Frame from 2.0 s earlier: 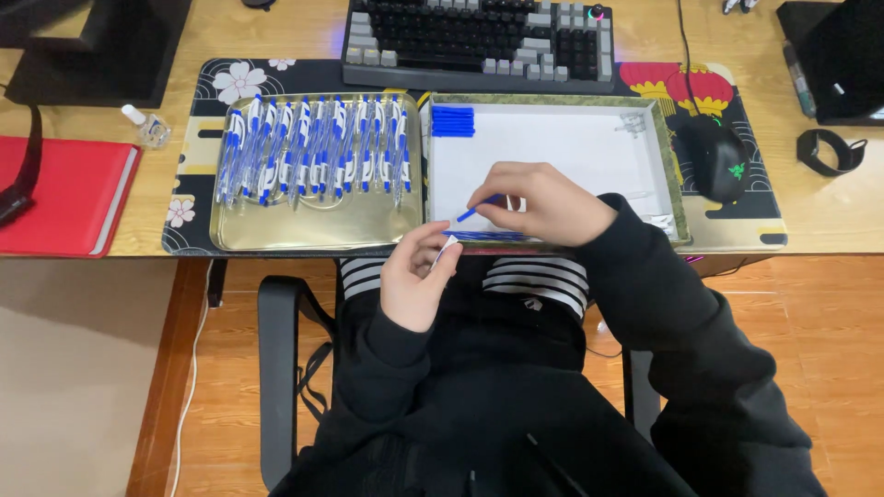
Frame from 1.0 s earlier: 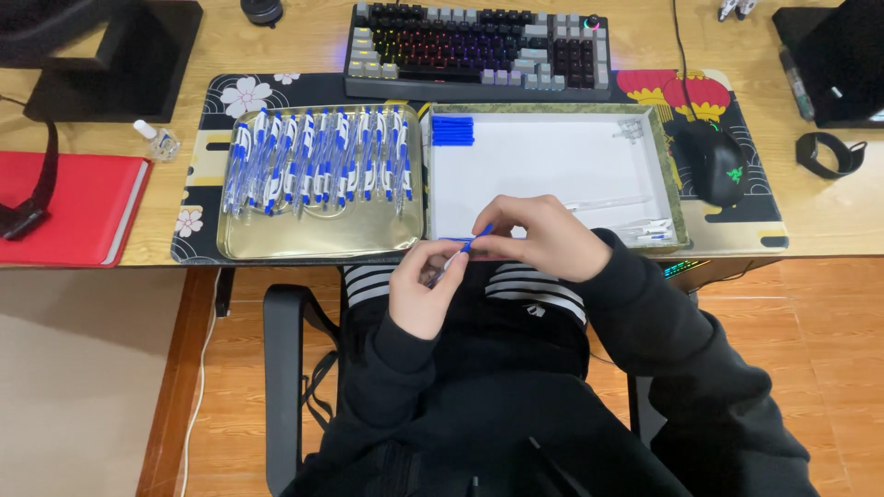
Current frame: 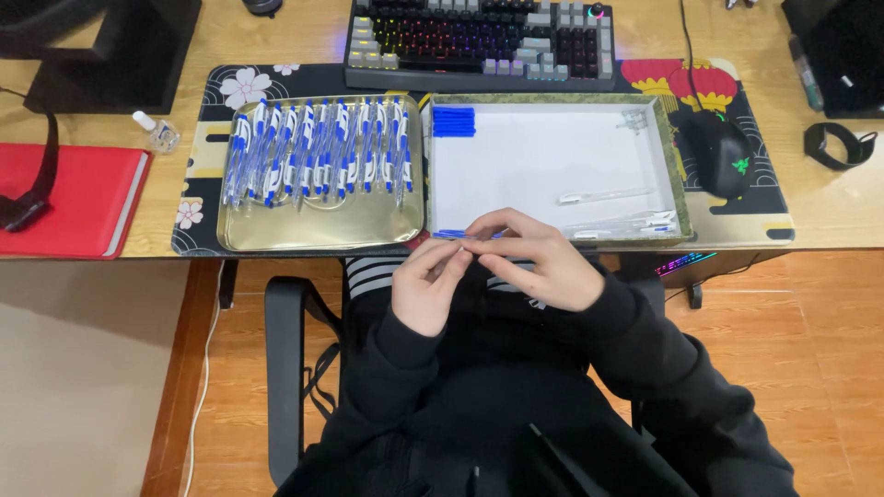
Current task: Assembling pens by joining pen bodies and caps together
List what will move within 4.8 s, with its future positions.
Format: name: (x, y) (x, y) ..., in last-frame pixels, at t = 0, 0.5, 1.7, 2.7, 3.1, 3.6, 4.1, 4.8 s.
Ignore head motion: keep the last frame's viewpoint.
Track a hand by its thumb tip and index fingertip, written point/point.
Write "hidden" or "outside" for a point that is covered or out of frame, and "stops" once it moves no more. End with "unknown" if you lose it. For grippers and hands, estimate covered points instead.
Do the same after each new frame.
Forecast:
clear pen barrel with white clip: (446, 262) (360, 238) hidden hidden hidden hidden hidden hidden
blue pen cap: (463, 244) (334, 207) hidden hidden hidden hidden hidden hidden
clear pen barrel with white clip: (604, 196) (604, 196) (606, 198) (528, 264) (520, 274) (531, 279) (507, 271) (509, 259)
small metal spring: hidden hidden hidden hidden hidden hidden (585, 137) (514, 246)
left hand: (471, 253)/(470, 239) (345, 217)/(355, 211) (374, 183)/(361, 154) (495, 270)/(495, 262) (500, 276)/(495, 274) (508, 285)/(504, 279) (509, 279)/(505, 264) (495, 263)/(498, 250)
right hand: (483, 257)/(463, 248) (549, 255)/(529, 221) (619, 203)/(616, 195) (560, 215)/(548, 205) (614, 141)/(617, 127) (627, 123)/(630, 129) (589, 147)/(585, 138) (519, 249)/(521, 250)

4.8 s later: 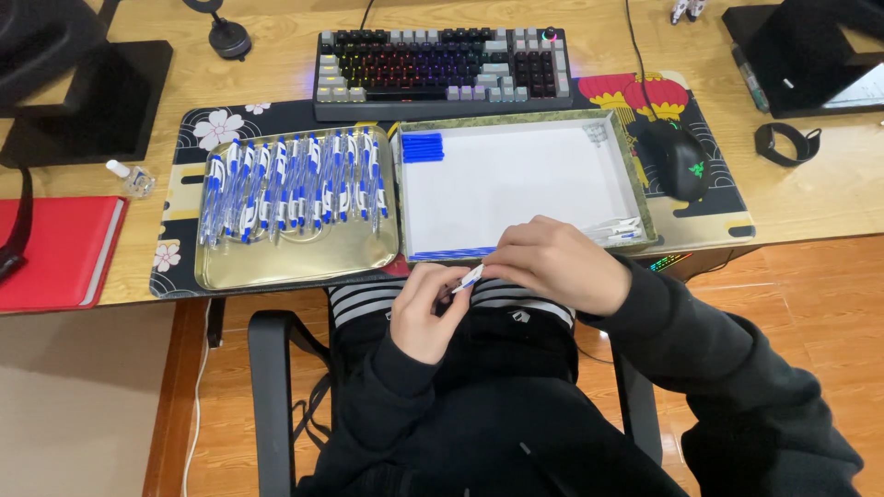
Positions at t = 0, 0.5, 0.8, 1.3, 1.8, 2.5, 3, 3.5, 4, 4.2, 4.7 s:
clear pen barrel with white clip: (463, 283) (450, 277) (440, 270) (437, 267) (429, 267) (428, 285) stops
blue ink refill: hidden hidden hidden (461, 253) (458, 248) (469, 220) (469, 229) (446, 260) hidden hidden hidden
blue pen cap: hidden hidden hidden hidden hidden (421, 162) (421, 162) (421, 162) (421, 162) (416, 162) (445, 190)
left hand: (467, 283)/(468, 270) (461, 278)/(463, 261) (447, 273)/(446, 255) (447, 277)/(434, 245) (440, 276)/(425, 240) (449, 275)/(449, 263) (442, 271)/(444, 266) (443, 272)/(441, 259) (454, 277)/(448, 267) (456, 278)/(450, 268) (449, 275)/(441, 265)
right hand: (488, 268)/(491, 268) (468, 263)/(478, 260) (456, 228)/(460, 231) (462, 251)/(466, 245) (467, 245)/(468, 241) (467, 208)/(446, 178) (487, 201)/(479, 190) (467, 232)/(457, 227) (449, 190)/(442, 164) (448, 182)/(442, 162) (457, 192)/(468, 188)

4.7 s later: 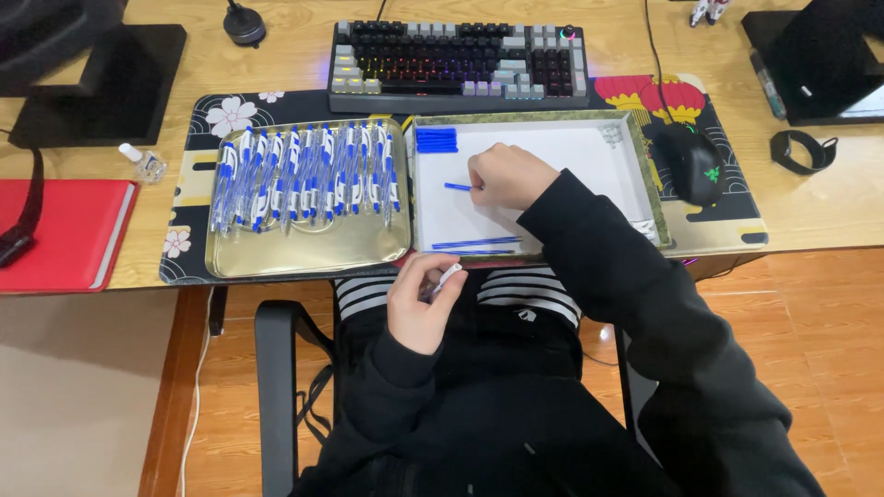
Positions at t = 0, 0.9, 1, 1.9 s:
blue pen cap: (463, 186) (483, 252) (483, 252) (468, 258)
right hand: (470, 189)/(481, 185) (488, 248)/(481, 244) (486, 250)/(480, 248) (464, 269)/(439, 254)

